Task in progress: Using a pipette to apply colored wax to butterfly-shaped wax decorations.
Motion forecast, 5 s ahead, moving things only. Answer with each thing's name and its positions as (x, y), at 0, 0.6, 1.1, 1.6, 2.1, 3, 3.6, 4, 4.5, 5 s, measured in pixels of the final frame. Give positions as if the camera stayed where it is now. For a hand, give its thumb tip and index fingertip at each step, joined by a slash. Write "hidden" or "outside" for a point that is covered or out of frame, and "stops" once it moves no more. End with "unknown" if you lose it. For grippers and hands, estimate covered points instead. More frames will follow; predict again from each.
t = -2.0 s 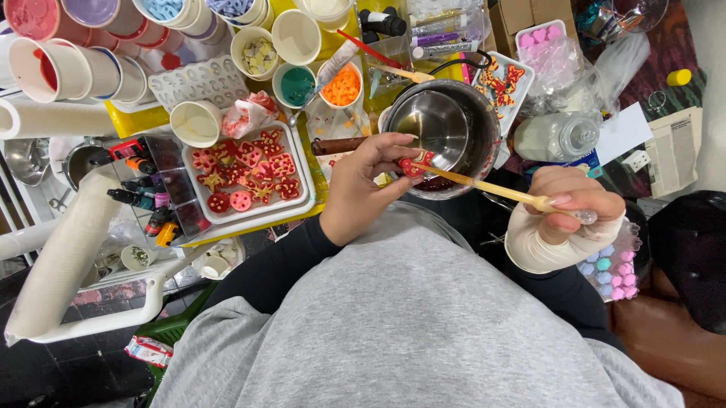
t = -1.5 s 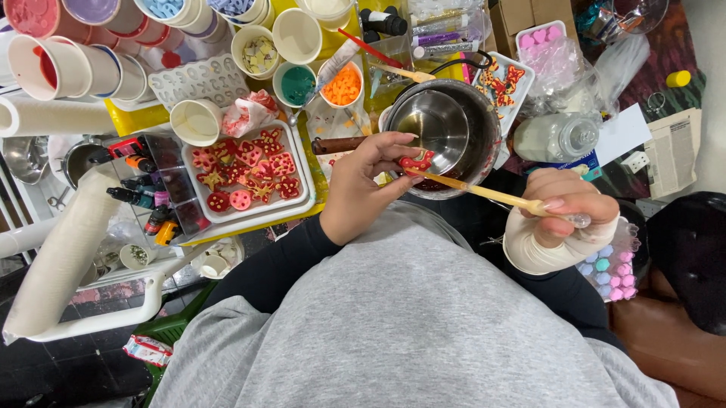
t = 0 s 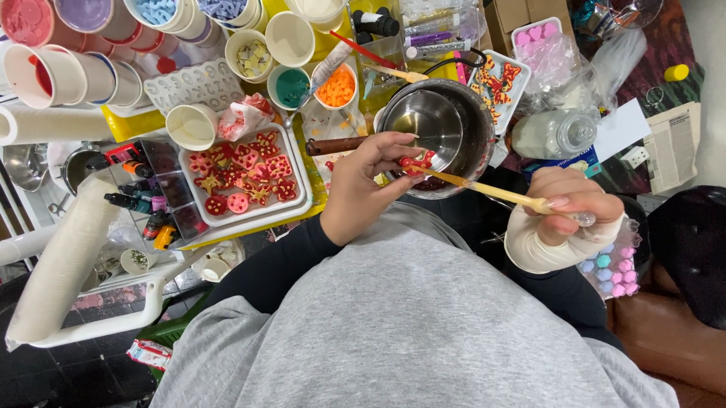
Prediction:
plastic pipette with yellow wax: (505, 195) (513, 189) (521, 190) (520, 189) (550, 188) (522, 197) (520, 196) (519, 203) (506, 204) (508, 202)
right hand: (560, 232)/(562, 204) (571, 225)/(571, 199) (581, 228)/(583, 202) (579, 227)/(581, 200) (626, 223)/(622, 200) (582, 237)/(581, 211) (585, 235)/(584, 211) (585, 242)/(581, 217) (570, 243)/(563, 214) (570, 243)/(565, 213)

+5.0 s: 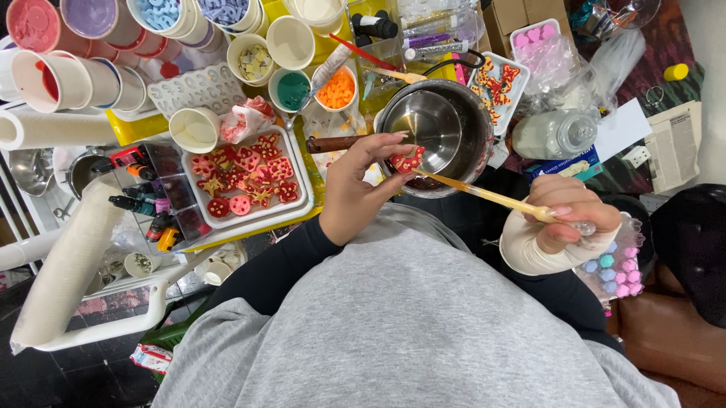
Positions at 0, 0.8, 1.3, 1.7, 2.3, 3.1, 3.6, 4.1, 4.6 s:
plastic pipette with yellow wax: (505, 201) (512, 202) (488, 207) (489, 206) (548, 196) (511, 167) (495, 162) (506, 167) (501, 165)
red wax butterfly: (407, 160) (407, 160) (409, 160) (410, 160) (405, 163) (322, 199) (311, 188) hidden hidden
left hand: (409, 176)/(401, 133) (407, 178)/(401, 133) (408, 178)/(401, 133) (408, 178)/(404, 133) (403, 180)/(398, 137) (332, 208)/(314, 174) (318, 197)/(304, 181) (330, 148)/(317, 125) (330, 145)/(323, 119)
right hand: (566, 240)/(561, 211) (579, 243)/(573, 215) (540, 253)/(544, 222) (537, 250)/(542, 220) (631, 238)/(621, 210) (589, 182)/(573, 169) (567, 173)/(555, 163) (578, 176)/(563, 169) (578, 176)/(565, 169)

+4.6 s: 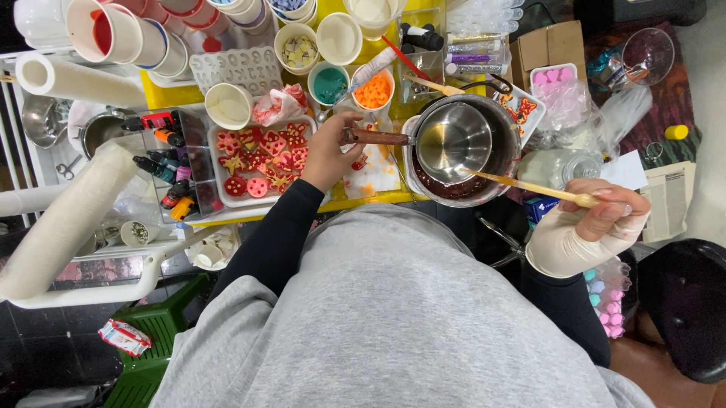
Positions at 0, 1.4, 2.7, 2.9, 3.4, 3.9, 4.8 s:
plastic pipette with yellow wax: (538, 188) (515, 164) (511, 182) (515, 183) (514, 185) (512, 181) (475, 183)
left hand: (364, 144)/(361, 117) (369, 198)/(376, 177) (448, 163)/(478, 112) (462, 169)/(489, 114) (457, 167)/(462, 143) (455, 158)/(471, 141) (449, 205)/(463, 209)
right hand: (616, 208)/(599, 201) (553, 179)/(558, 170) (518, 208)/(536, 196) (525, 212)/(543, 199) (524, 208)/(540, 198) (518, 205)/(536, 195) (460, 214)/(484, 217)

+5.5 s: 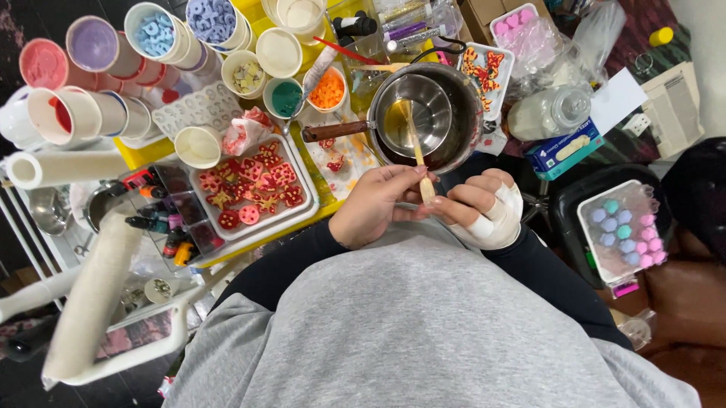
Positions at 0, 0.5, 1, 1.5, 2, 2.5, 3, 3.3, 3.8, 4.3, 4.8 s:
plastic pipette with yellow wax: (419, 156) (435, 159) (423, 149) (426, 146) (439, 149) (429, 147) (420, 144) (419, 144) (424, 151) (422, 160) (423, 166)
left hand: (417, 166)/(432, 182) (439, 179)/(451, 192) (440, 175)/(451, 180) (442, 169)/(450, 173) (445, 167)/(458, 178) (435, 167)/(447, 172) (431, 168)/(441, 175) (432, 164)/(441, 178) (428, 158)/(441, 166) (414, 148)/(427, 155) (408, 146)/(422, 153)
right hand: (421, 205)/(433, 200) (443, 184)/(450, 188) (441, 185)/(447, 184) (445, 181)/(452, 180) (445, 183)/(455, 181) (438, 192)/(447, 187) (435, 192)/(435, 185) (433, 196)/(439, 187) (437, 212)/(442, 196) (439, 218)/(443, 205) (450, 232)/(453, 212)

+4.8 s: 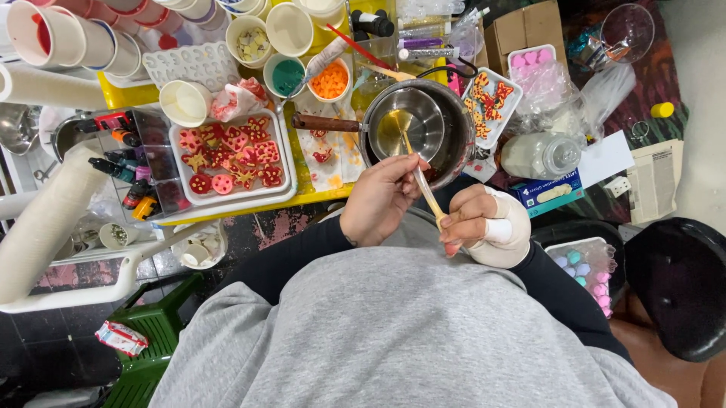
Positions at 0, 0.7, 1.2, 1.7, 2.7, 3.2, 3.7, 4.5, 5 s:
plastic pipette with yellow wax: (421, 179) (423, 186) (426, 187) (418, 174) (428, 170) (419, 162) (421, 156) (424, 152) (419, 144)
left hand: (411, 155)/(423, 165) (406, 149)/(419, 159) (408, 149)/(430, 158) (413, 156)/(430, 171) (416, 174)/(421, 185) (403, 213)/(395, 236) (404, 211)/(403, 222) (400, 206)/(405, 225) (396, 202)/(403, 221)
right hand: (433, 251)/(440, 232) (439, 262)/(444, 244) (435, 258)/(439, 240) (463, 207)/(450, 191) (442, 189)/(425, 221) (410, 188)/(405, 209) (401, 193)/(398, 198) (404, 190)/(402, 198) (404, 178)/(400, 193)

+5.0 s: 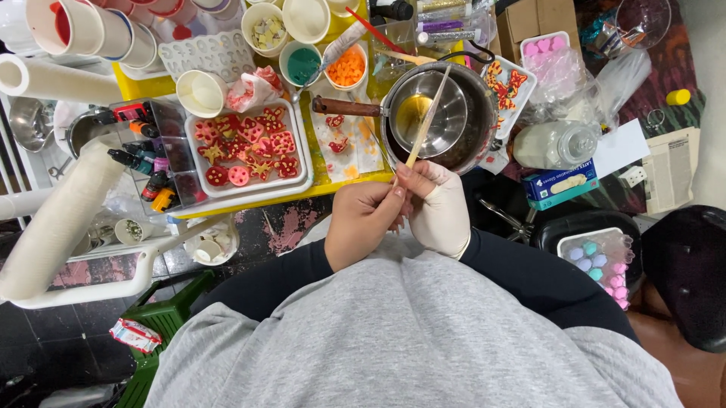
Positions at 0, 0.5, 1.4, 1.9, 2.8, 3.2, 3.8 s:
plastic pipette with yellow wax: (423, 131) (424, 137) (430, 152) (427, 156) (420, 161) stops
left hand: (401, 190)/(407, 210) (399, 193)/(406, 213) (402, 212)/(400, 230) (400, 207)/(394, 229) (409, 208)/(389, 220) (406, 215)/(385, 228) (409, 214)/(384, 229)
right hand: (408, 167)/(405, 182) (405, 168)/(400, 177) (414, 166)/(419, 173) (418, 164)/(424, 169) (419, 157)/(432, 167) (419, 156)/(434, 168) (421, 152)/(431, 162)

